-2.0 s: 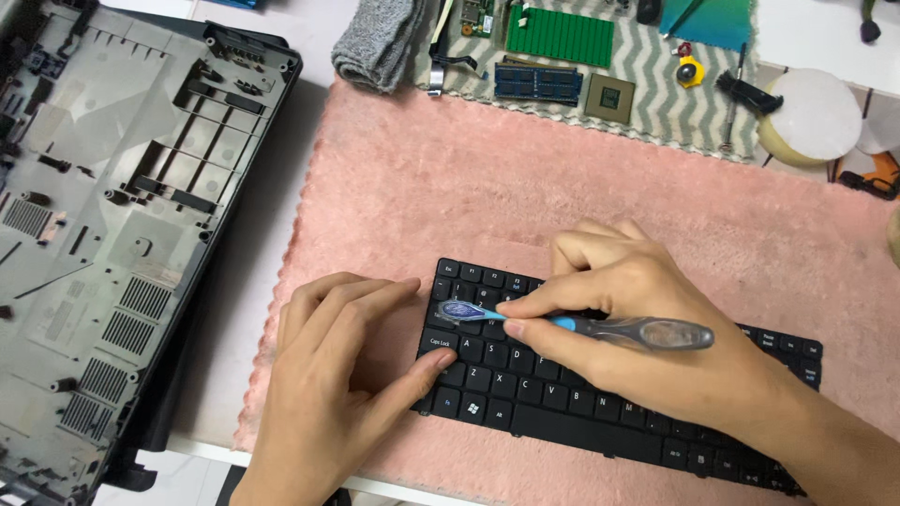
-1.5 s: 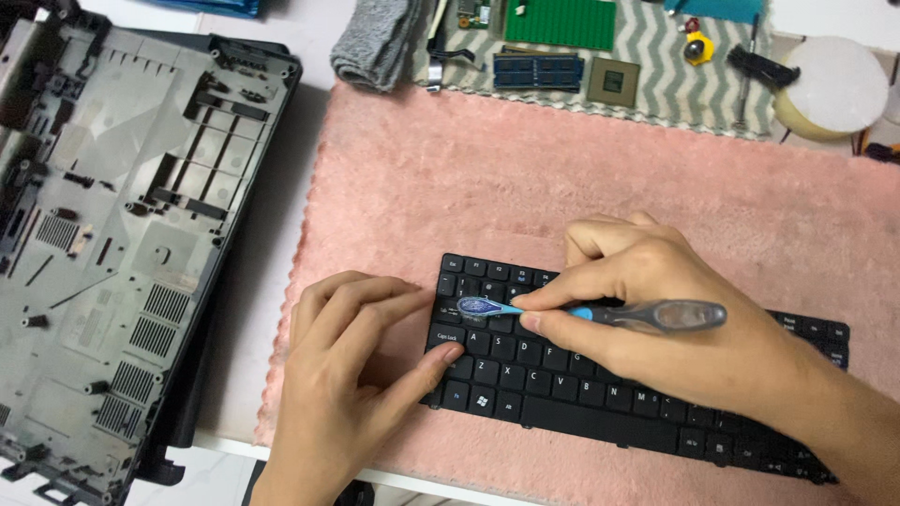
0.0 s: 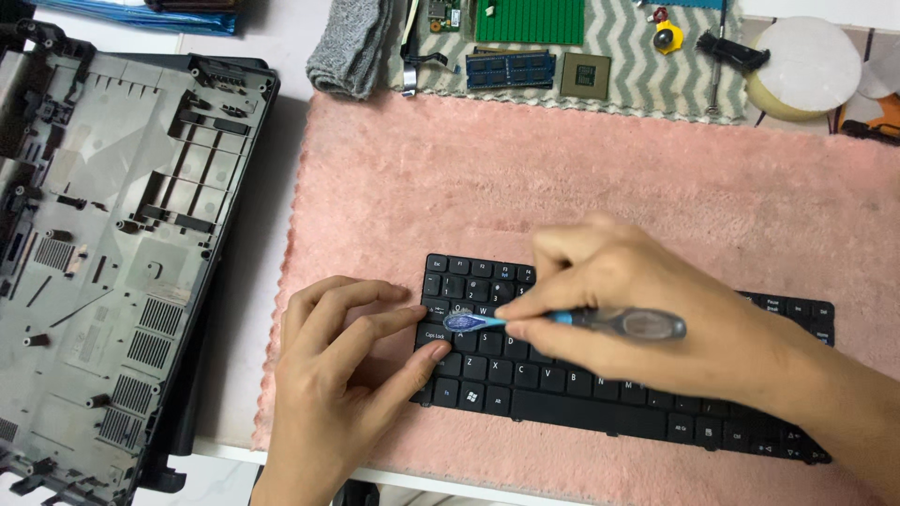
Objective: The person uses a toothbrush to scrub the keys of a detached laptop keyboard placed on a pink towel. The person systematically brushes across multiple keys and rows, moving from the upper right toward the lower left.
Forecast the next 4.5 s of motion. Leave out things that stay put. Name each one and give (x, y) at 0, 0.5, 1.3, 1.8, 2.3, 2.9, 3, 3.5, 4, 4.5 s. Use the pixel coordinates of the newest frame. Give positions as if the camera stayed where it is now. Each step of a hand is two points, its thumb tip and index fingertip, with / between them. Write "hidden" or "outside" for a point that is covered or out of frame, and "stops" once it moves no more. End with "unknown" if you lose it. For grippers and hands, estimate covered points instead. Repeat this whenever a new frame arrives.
blue and gray toothbrush: (565, 319) (582, 299) (598, 298) (595, 276) (611, 262) (631, 260) (614, 275) (631, 257) (627, 259) (630, 281)
right hand: (513, 337)/(489, 325) (528, 328)/(502, 315) (541, 329)/(514, 317) (536, 317)/(530, 307) (555, 303)/(545, 296) (572, 308)/(562, 304) (557, 316)/(552, 317) (571, 307)/(562, 296) (562, 301)/(563, 302) (572, 308)/(578, 318)

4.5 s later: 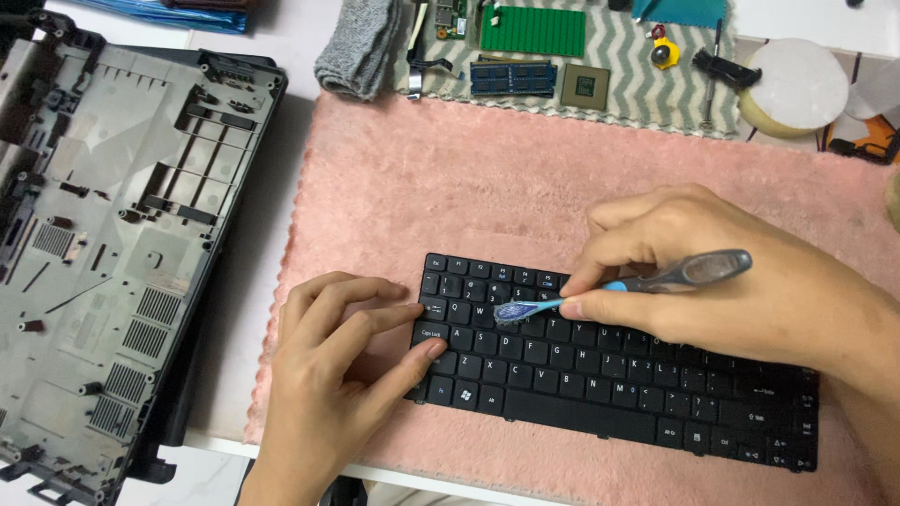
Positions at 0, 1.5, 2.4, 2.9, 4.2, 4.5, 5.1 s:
blue and gray toothbrush: (623, 285) (632, 266) (648, 257) (627, 265) (640, 264) (631, 274) (683, 383)
right hand: (566, 310)/(571, 320) (576, 304)/(573, 299) (591, 309)/(581, 299) (572, 315)/(568, 307) (584, 313)/(576, 310) (578, 318)/(569, 316) (615, 371)/(621, 368)

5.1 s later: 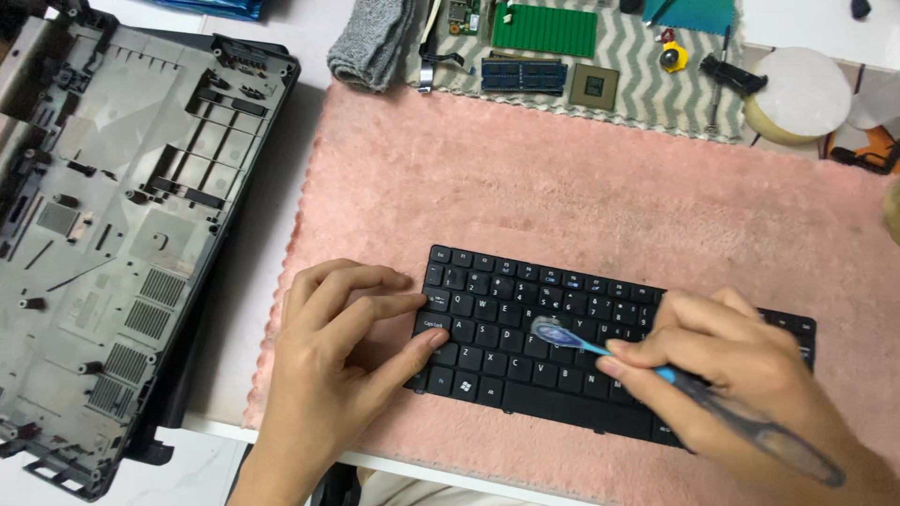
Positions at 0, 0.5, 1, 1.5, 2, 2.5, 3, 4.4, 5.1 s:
blue and gray toothbrush: (681, 382) (686, 413) (713, 402) (708, 375) (734, 366) (720, 412) (647, 446) (727, 394) (726, 396)
left hand: (441, 332)/(424, 305) (438, 334)/(421, 307) (440, 336)/(425, 304) (440, 333)/(424, 304) (441, 335)/(425, 306) (441, 334)/(424, 308) (439, 334)/(423, 307) (602, 381)/(602, 287) (600, 379)/(594, 288)
right hand: (614, 369)/(620, 366) (609, 381)/(621, 383) (624, 365)/(634, 384) (618, 350)/(620, 364) (645, 348)/(644, 358) (629, 359)/(653, 388) (610, 396)/(630, 431) (671, 375)/(704, 417) (664, 368)/(704, 423)

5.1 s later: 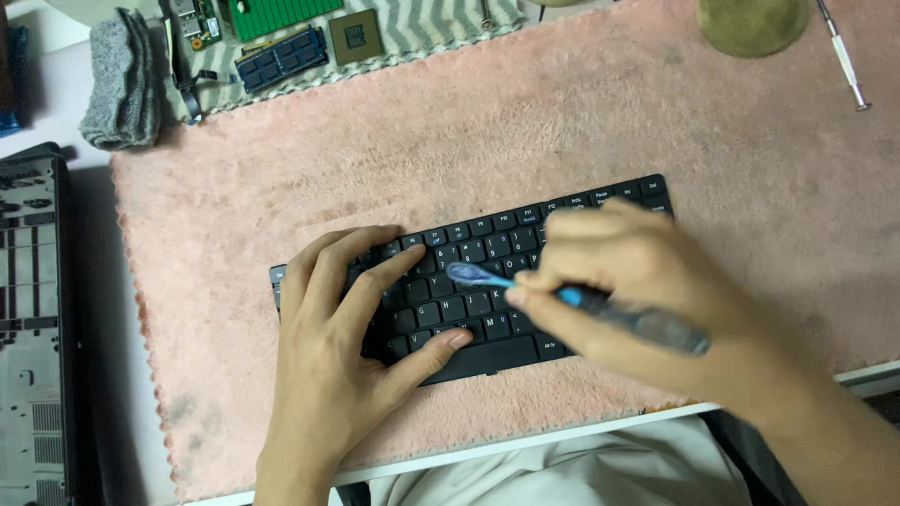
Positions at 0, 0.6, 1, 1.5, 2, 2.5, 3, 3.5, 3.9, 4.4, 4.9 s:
blue and gray toothbrush: (577, 298) (610, 271) (599, 273) (621, 271) (624, 262) (643, 258) (630, 298) (644, 256) (632, 258) (680, 248) (652, 281)
right hand: (513, 297)/(567, 332) (528, 280)/(531, 280) (522, 292)/(518, 284) (545, 302)/(543, 294) (544, 278)/(530, 268) (555, 272)/(546, 265) (549, 302)/(542, 300) (561, 277)/(550, 262) (550, 279)/(536, 267) (595, 270)/(579, 256) (572, 287)/(571, 294)

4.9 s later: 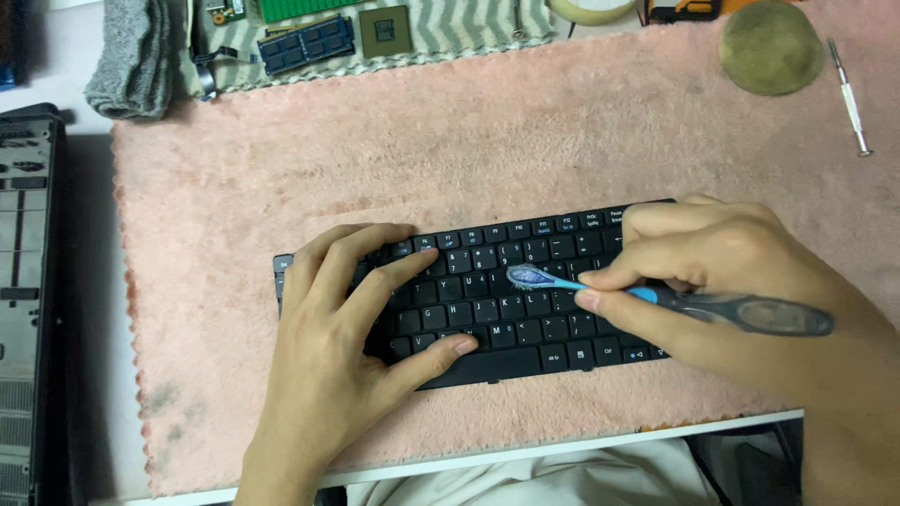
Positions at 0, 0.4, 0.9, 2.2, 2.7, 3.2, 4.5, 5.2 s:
blue and gray toothbrush: (667, 299) (687, 300) (708, 296) (708, 268) (731, 267) (761, 260) (732, 256) (783, 309)
right hand: (586, 298)/(583, 306) (595, 308)/(638, 335) (619, 302)/(629, 321) (624, 298)/(621, 297) (642, 294)/(635, 293) (666, 284)/(659, 288) (642, 278)/(640, 268) (693, 301)/(697, 307)

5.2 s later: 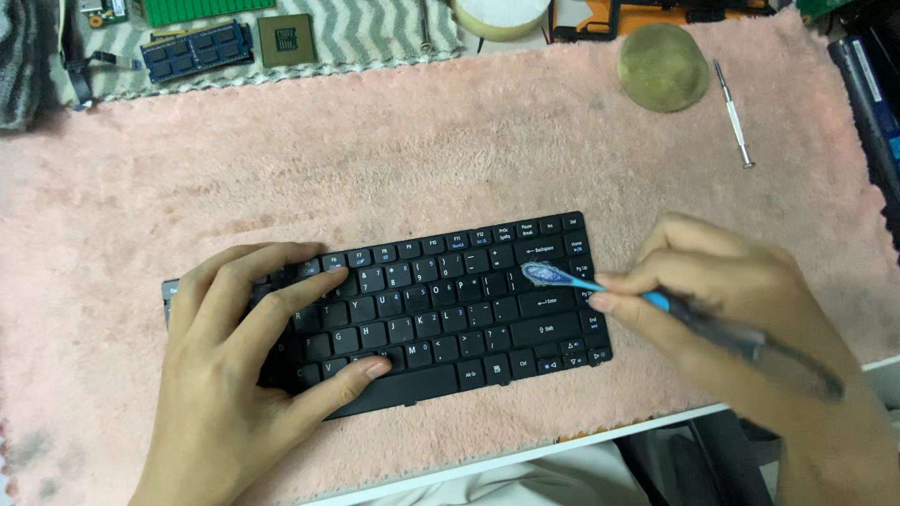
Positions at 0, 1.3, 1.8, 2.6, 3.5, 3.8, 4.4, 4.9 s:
blue and gray toothbrush: (678, 311) (607, 383) (591, 400) (667, 365) (724, 228) (715, 234) (702, 276) (722, 329)
right hand: (600, 306)/(606, 312) (549, 343)/(547, 349) (557, 329)/(569, 376) (588, 318)/(603, 344) (642, 262)/(638, 243) (633, 272)/(634, 255) (620, 293)/(620, 271) (643, 311)/(640, 309)

